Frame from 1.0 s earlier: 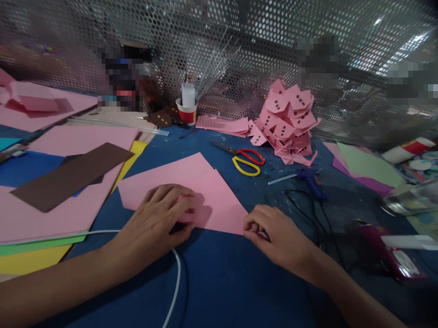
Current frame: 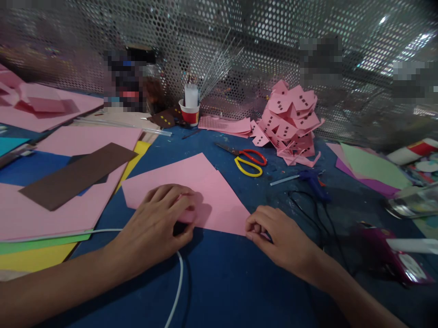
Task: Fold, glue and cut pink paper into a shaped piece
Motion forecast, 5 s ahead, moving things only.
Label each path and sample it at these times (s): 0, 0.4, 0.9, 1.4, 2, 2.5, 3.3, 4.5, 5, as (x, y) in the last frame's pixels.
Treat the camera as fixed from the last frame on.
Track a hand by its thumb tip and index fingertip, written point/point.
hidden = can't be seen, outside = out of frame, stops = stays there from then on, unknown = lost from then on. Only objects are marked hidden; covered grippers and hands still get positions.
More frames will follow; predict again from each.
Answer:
left hand: (189, 221)/(197, 208) (185, 222)/(195, 201) (182, 221)/(190, 204) (178, 220)/(186, 204) (173, 220)/(182, 203) (169, 219)/(181, 195) (163, 217)/(170, 192) (152, 214)/(159, 192) (143, 212)/(148, 191)

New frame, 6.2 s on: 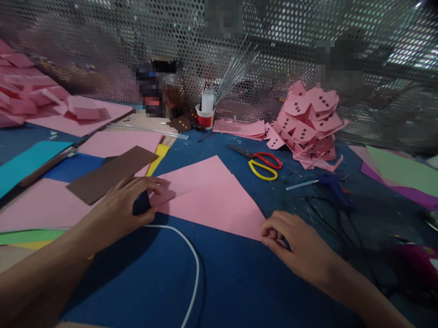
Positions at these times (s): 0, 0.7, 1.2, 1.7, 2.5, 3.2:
pink paper sheet folded to a point: (210, 197) (209, 198) (210, 198) (210, 193) (211, 196) (244, 179)
left hand: (152, 206)/(162, 189) (184, 254)/(204, 217) (207, 250)/(231, 222) (213, 215)/(228, 206) (228, 208)/(240, 182) (226, 185)/(227, 189)
right hand: (268, 237)/(265, 240) (268, 236)/(265, 240) (269, 229)/(266, 229) (263, 234)/(261, 225) (261, 232)/(261, 224) (303, 216)/(303, 202)

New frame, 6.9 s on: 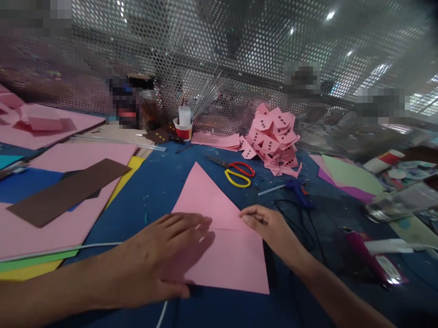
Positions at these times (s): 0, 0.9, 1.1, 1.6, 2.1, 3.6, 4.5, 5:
pink paper sheet folded to a point: (212, 239) (212, 238) (211, 239) (207, 227) (206, 219) (204, 237) (207, 236) (201, 238)
left hand: (185, 288)/(212, 230) (192, 290)/(210, 243) (190, 280)/(211, 246) (190, 253)/(201, 250) (187, 247)/(195, 236) (156, 232)/(181, 230) (163, 231)/(179, 230) (162, 233)/(177, 232)
right hand: (243, 216)/(238, 218) (246, 221)/(239, 219) (245, 222)/(239, 220) (240, 226)/(237, 228) (247, 250)/(243, 246) (239, 238)/(238, 221) (243, 234)/(238, 220) (200, 249)/(192, 223)

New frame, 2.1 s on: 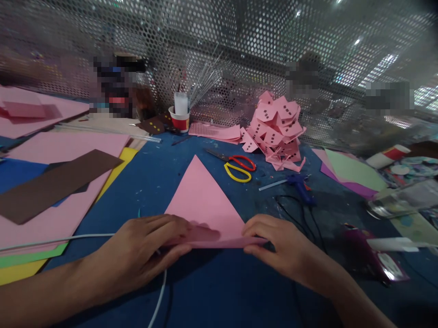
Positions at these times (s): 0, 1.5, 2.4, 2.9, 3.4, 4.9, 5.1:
pink paper sheet folded to a point: (204, 217) (202, 235) (205, 234) (198, 235) (197, 234) stops
left hand: (182, 247)/(192, 235) (150, 230)/(177, 228) (158, 229)/(175, 227) (156, 231)/(172, 230) (157, 231)/(173, 229) (164, 233)/(173, 232) (164, 235)/(176, 234)
right hand: (247, 250)/(243, 245) (238, 235)/(238, 218) (242, 231)/(238, 217) (198, 248)/(189, 220) (201, 246)/(191, 220) (221, 245)/(213, 218) (234, 241)/(223, 220)

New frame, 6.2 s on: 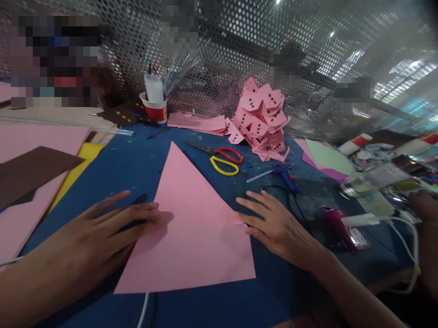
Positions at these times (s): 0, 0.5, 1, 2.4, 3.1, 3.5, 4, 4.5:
left hand: (148, 245)/(165, 228) (147, 243)/(165, 228) (148, 243)/(168, 226) (144, 244)/(164, 231) (143, 238)/(164, 228) (140, 240)/(162, 233) (144, 235)/(165, 227) (143, 239)/(160, 235)
right hand: (250, 229)/(236, 217) (236, 250)/(225, 222) (250, 241)/(237, 224) (233, 230)/(224, 209) (214, 220)/(206, 196) (216, 215)/(207, 196) (212, 210)/(204, 194) (215, 214)/(209, 198)

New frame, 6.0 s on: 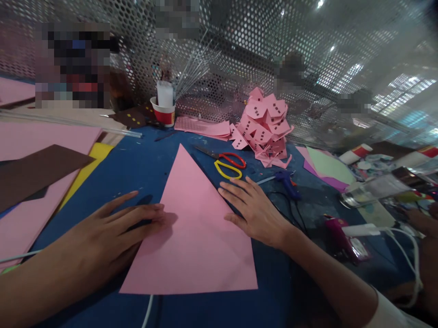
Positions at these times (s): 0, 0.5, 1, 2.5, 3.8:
right hand: (225, 216)/(219, 193) (229, 218)/(222, 203) (224, 201)/(218, 196) (232, 211)/(227, 211) (240, 220)/(234, 219)

